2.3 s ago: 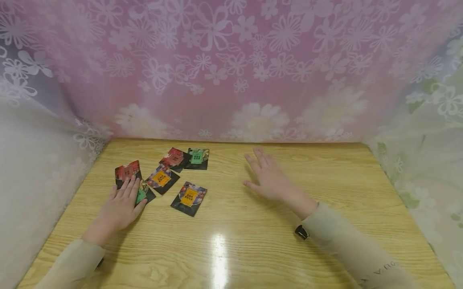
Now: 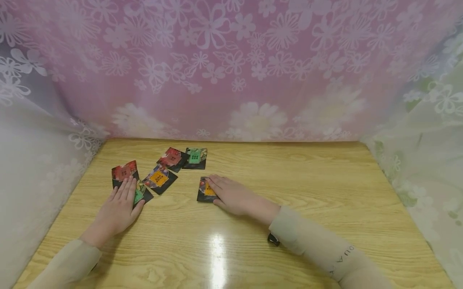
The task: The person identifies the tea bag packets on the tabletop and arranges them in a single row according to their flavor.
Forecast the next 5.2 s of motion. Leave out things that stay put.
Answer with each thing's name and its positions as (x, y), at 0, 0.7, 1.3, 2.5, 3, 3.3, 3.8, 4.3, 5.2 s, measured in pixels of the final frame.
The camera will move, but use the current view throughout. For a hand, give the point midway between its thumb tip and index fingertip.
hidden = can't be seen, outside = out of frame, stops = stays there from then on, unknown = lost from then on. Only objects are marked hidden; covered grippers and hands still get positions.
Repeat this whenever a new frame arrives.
orange-label tea packet: (211, 189) (255, 176) (299, 169) (327, 173) stops
right hand: (214, 190) (259, 176) (302, 171) (330, 175) (322, 171) (303, 166) (259, 163) (219, 166) (163, 188)

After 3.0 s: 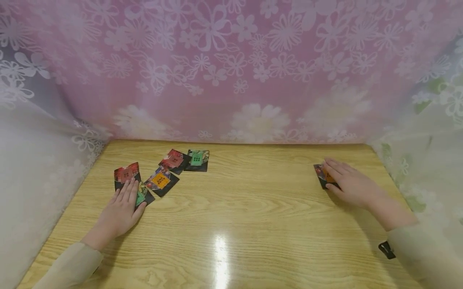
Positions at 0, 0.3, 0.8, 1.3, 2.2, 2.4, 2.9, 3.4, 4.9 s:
orange-label tea packet: (162, 181) (162, 181) (162, 181) (162, 181) (162, 181) (161, 182) (177, 187) (202, 189) (288, 176)
right hand: (326, 174) (307, 169) (261, 166) (221, 168) (164, 190) (164, 194) (180, 200) (204, 202) (285, 185)

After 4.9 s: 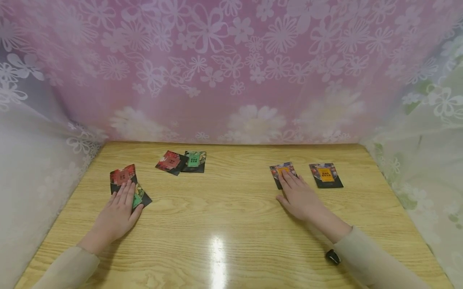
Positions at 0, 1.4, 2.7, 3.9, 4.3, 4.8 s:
green-label tea packet: (137, 198) (137, 198) (164, 192) (229, 180) (244, 176) (255, 175)
right hand: (282, 185) (294, 177) stops

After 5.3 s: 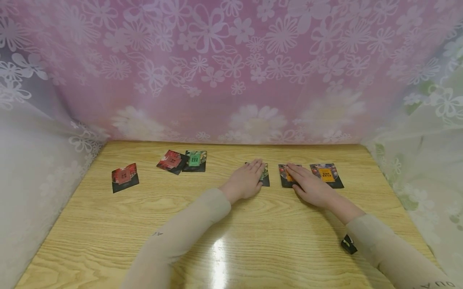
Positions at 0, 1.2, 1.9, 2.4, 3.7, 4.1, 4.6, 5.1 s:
green-label tea packet: (195, 161) (194, 161) (200, 163) (210, 169) (221, 173) stops
left hand: (269, 173) (206, 160) (211, 164) (220, 170) (232, 173) (227, 169) (196, 164) (187, 162)

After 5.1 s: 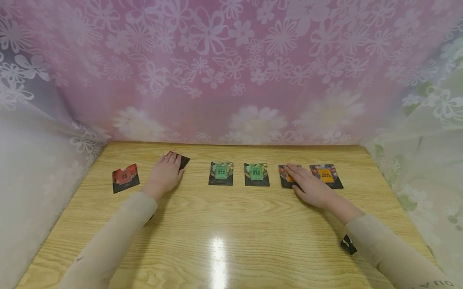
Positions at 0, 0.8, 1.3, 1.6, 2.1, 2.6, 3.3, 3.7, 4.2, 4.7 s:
red-label tea packet: (174, 163) (179, 170) (184, 175) (186, 174) stops
red-label tea packet: (125, 178) (125, 178) (125, 178) (125, 178) (125, 178) (125, 178) (125, 178) (125, 178) (132, 176) (144, 174)
left hand: (188, 162) (191, 173) (196, 178) (198, 177) (200, 176) (199, 176) (154, 173) (138, 178) (145, 175) (156, 175)

